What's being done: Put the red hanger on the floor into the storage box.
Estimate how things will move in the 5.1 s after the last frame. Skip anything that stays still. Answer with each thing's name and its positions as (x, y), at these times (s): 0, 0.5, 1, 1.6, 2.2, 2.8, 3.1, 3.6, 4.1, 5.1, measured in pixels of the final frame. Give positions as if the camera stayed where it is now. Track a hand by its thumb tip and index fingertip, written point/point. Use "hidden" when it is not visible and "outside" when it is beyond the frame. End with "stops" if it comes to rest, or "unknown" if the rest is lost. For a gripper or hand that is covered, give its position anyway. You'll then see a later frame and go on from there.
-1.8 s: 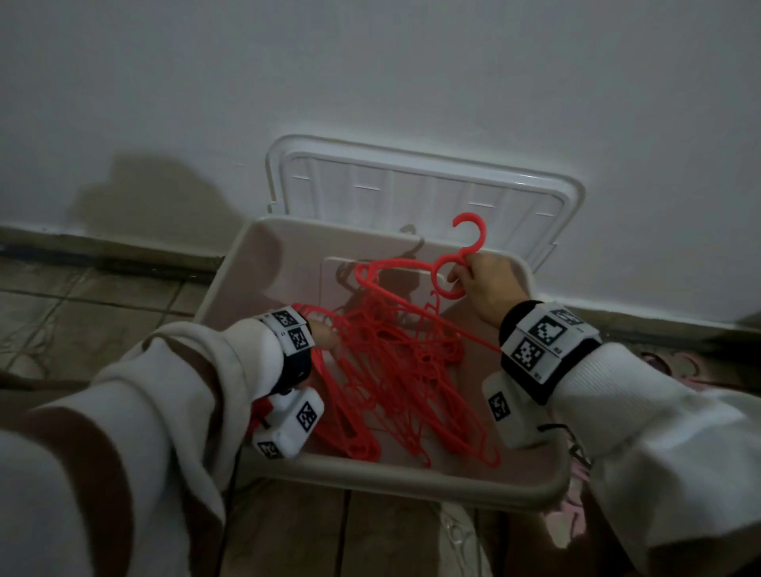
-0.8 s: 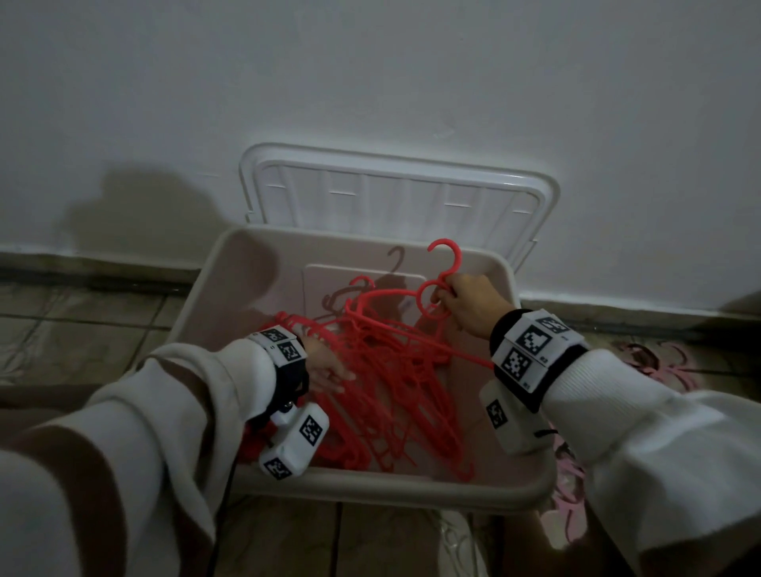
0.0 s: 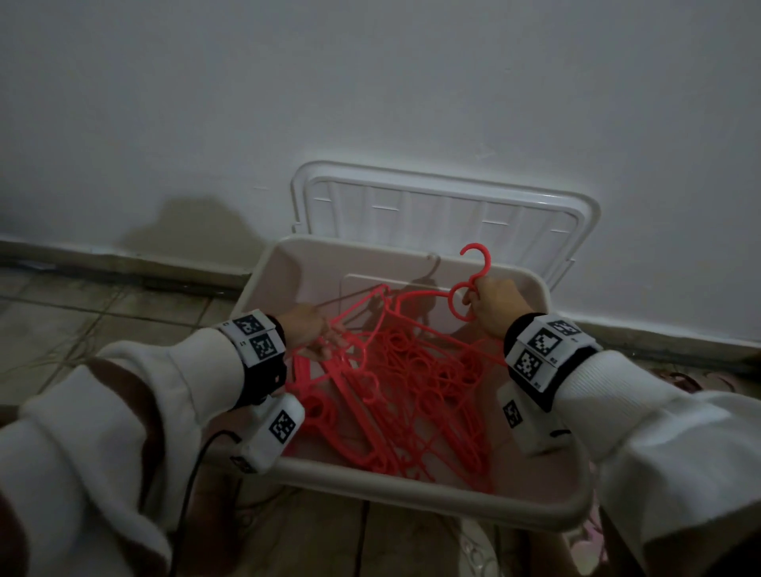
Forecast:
bunch of red hangers: (454, 319) (475, 317) (474, 341) (480, 344) (449, 309) (460, 304) (467, 311) (457, 329) (455, 332) (477, 277)
red plastic hanger: (345, 333) (367, 324) (377, 344) (378, 334) (410, 336) hidden hidden hidden hidden hidden
red plastic hanger: hidden hidden hidden hidden hidden hidden hidden hidden (400, 380) (394, 346)
left hand: (330, 335)/(346, 339) (349, 305)/(361, 320) (357, 317)/(340, 339) (363, 342)/(365, 353) (402, 360)/(402, 367) (395, 341)/(403, 328) (365, 414)/(370, 396) (349, 419)/(351, 411) (378, 382)/(393, 387) (400, 316)/(403, 314)
right hand: (473, 292)/(471, 293) (493, 299)/(494, 300) (492, 317)/(492, 321) (498, 314)/(501, 320) (467, 316)/(447, 313) (463, 282)/(461, 283) (464, 287)/(470, 285) (453, 312)/(458, 311) (457, 313)/(459, 309) (486, 255)/(485, 247)

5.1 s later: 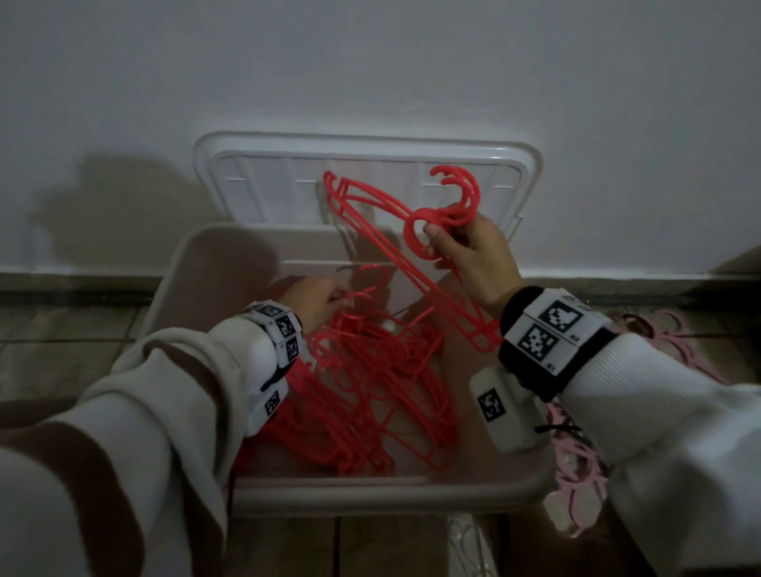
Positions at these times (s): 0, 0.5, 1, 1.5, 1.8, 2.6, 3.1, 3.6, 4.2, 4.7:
bunch of red hangers: (419, 250) (434, 252) (437, 258) (421, 274) (388, 312) (431, 292) (436, 294) (393, 277) (366, 242) (369, 236)
red plastic hanger: (345, 333) (339, 327) (360, 347) (363, 326) hidden hidden hidden hidden hidden hidden
red plastic hanger: hidden hidden hidden hidden hidden (395, 349) (411, 356) (387, 343) (343, 323) (344, 315)
left hand: (347, 300)/(352, 297) (327, 296)/(339, 290) (354, 330)/(361, 331) (350, 311)/(367, 296) (366, 306)/(377, 285) (387, 337)/(394, 320) (414, 350)/(424, 338) (374, 340)/(357, 348) (337, 319)/(332, 337) (341, 312)/(331, 324)
right hand: (424, 223)/(423, 215) (444, 224)/(441, 213) (444, 228)/(443, 218) (415, 247)/(417, 259) (368, 304)/(369, 305) (418, 267)/(431, 276) (425, 268)/(435, 280) (395, 240)/(405, 258) (383, 198)/(392, 218) (390, 193)/(400, 216)

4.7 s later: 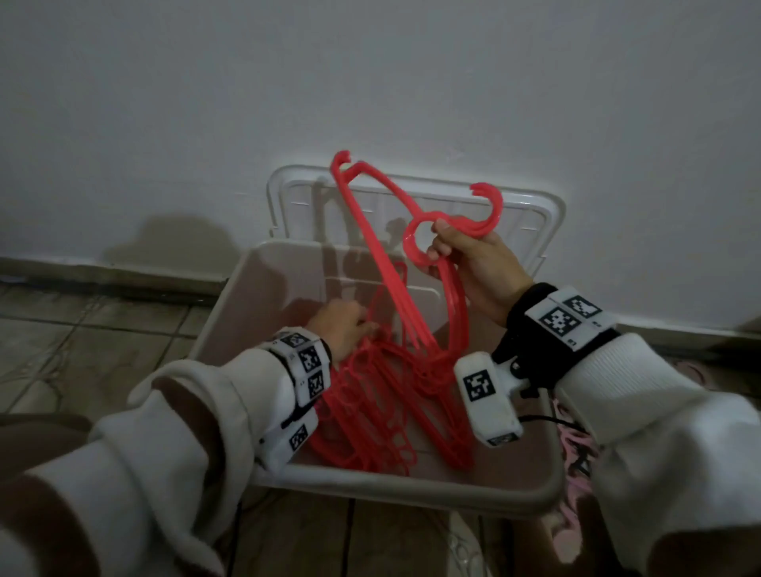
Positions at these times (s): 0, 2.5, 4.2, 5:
bunch of red hangers: (413, 256) (412, 322) (421, 325) (425, 328)
left hand: (377, 324)/(366, 334) (338, 395)/(347, 389) (365, 385)/(369, 375) (371, 374)/(389, 357)
right hand: (433, 223)/(441, 241) (400, 310)/(404, 311) (417, 315)/(422, 320) (420, 318)/(429, 326)

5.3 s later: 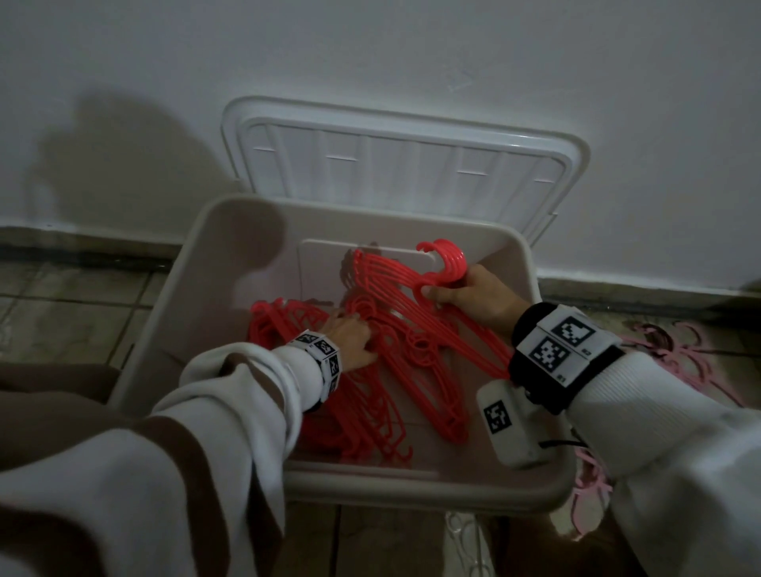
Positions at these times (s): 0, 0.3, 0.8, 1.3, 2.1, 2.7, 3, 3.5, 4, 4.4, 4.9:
bunch of red hangers: (426, 303) (426, 304) (426, 304) (423, 305) (441, 282) (415, 294) (414, 285) (403, 286) (405, 275) (409, 266) (399, 303)
red plastic hanger: hidden (371, 388) (374, 384) (375, 386) (370, 349) hidden hidden hidden hidden hidden hidden
red plastic hanger: hidden hidden hidden hidden hidden hidden hidden (366, 370) (355, 353) (338, 337) (322, 334)
left hand: (377, 351)/(366, 344) (392, 334)/(366, 346) (381, 332)/(380, 338) (390, 374)/(379, 364) (393, 317)/(395, 328) (392, 279)/(382, 246) (351, 300)/(349, 306) (371, 323)/(376, 319) (358, 334)/(367, 327) (352, 308)/(352, 297) (342, 298)/(324, 287)
right hand: (418, 290)/(426, 297) (418, 290)/(427, 298) (418, 289)/(429, 297) (417, 290)/(426, 298) (439, 268)/(446, 273) (405, 289)/(399, 277) (408, 271)/(403, 260) (396, 276)/(408, 288) (393, 264)/(396, 266) (401, 259)/(405, 252) (378, 305)/(377, 279)

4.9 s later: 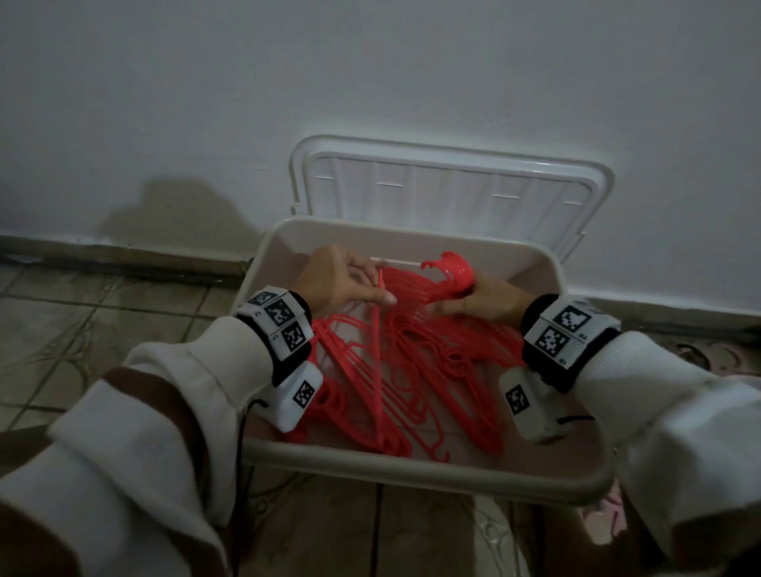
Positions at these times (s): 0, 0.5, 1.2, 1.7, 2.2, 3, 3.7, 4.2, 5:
bunch of red hangers: (442, 309) (427, 320) (442, 319) (453, 312) (439, 307) (448, 286) (421, 313) (419, 309) (442, 306)
red plastic hanger: hidden (409, 403) (409, 403) (414, 403) (398, 351) (365, 339) (387, 315) (379, 307) hidden
left hand: (394, 303)/(379, 292) (433, 306)/(428, 295) (408, 346)/(402, 338) (418, 358)/(419, 345) (407, 340)/(409, 336) (388, 321)/(378, 312) (418, 302)/(418, 292) (423, 296)/(428, 286) (371, 328)/(371, 319)
right hand: (424, 310)/(422, 288) (429, 327)/(418, 305) (435, 311)/(445, 301) (449, 299)/(456, 304) (431, 299)/(434, 289) (448, 288)/(448, 276) (415, 317)/(409, 298) (415, 317)/(408, 296) (443, 306)/(436, 301)

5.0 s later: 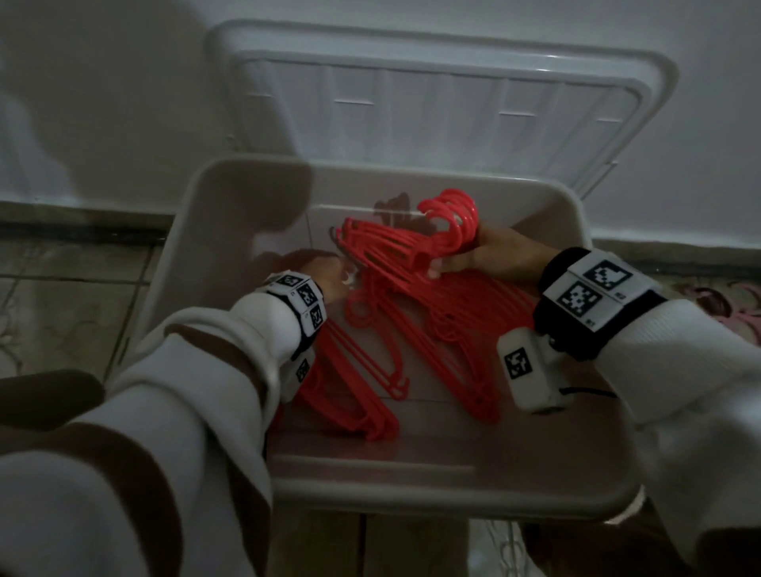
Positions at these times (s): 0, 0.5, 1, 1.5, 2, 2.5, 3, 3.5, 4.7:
bunch of red hangers: (430, 271) (435, 267) (436, 258) (439, 265) (418, 269) (414, 273) (395, 298) (399, 287) (384, 279)
red plastic hanger: (363, 339) (371, 332) (370, 328) (332, 323) (300, 311) (295, 305) hidden hidden hidden
left hand: (348, 291)/(347, 278) (365, 297)/(358, 289) (361, 312)/(364, 302) (349, 314)/(332, 306) (306, 309)/(303, 301) (301, 308)/(309, 305) (361, 296)/(365, 281) (370, 286)/(384, 268) (363, 271)/(368, 268)
right hand: (432, 272)/(423, 265) (429, 261)/(431, 262) (431, 251)/(443, 258) (431, 261)/(431, 246) (411, 264)/(420, 246) (413, 270)/(416, 248) (374, 295)/(365, 277) (390, 291)/(390, 255) (385, 260)/(398, 249)

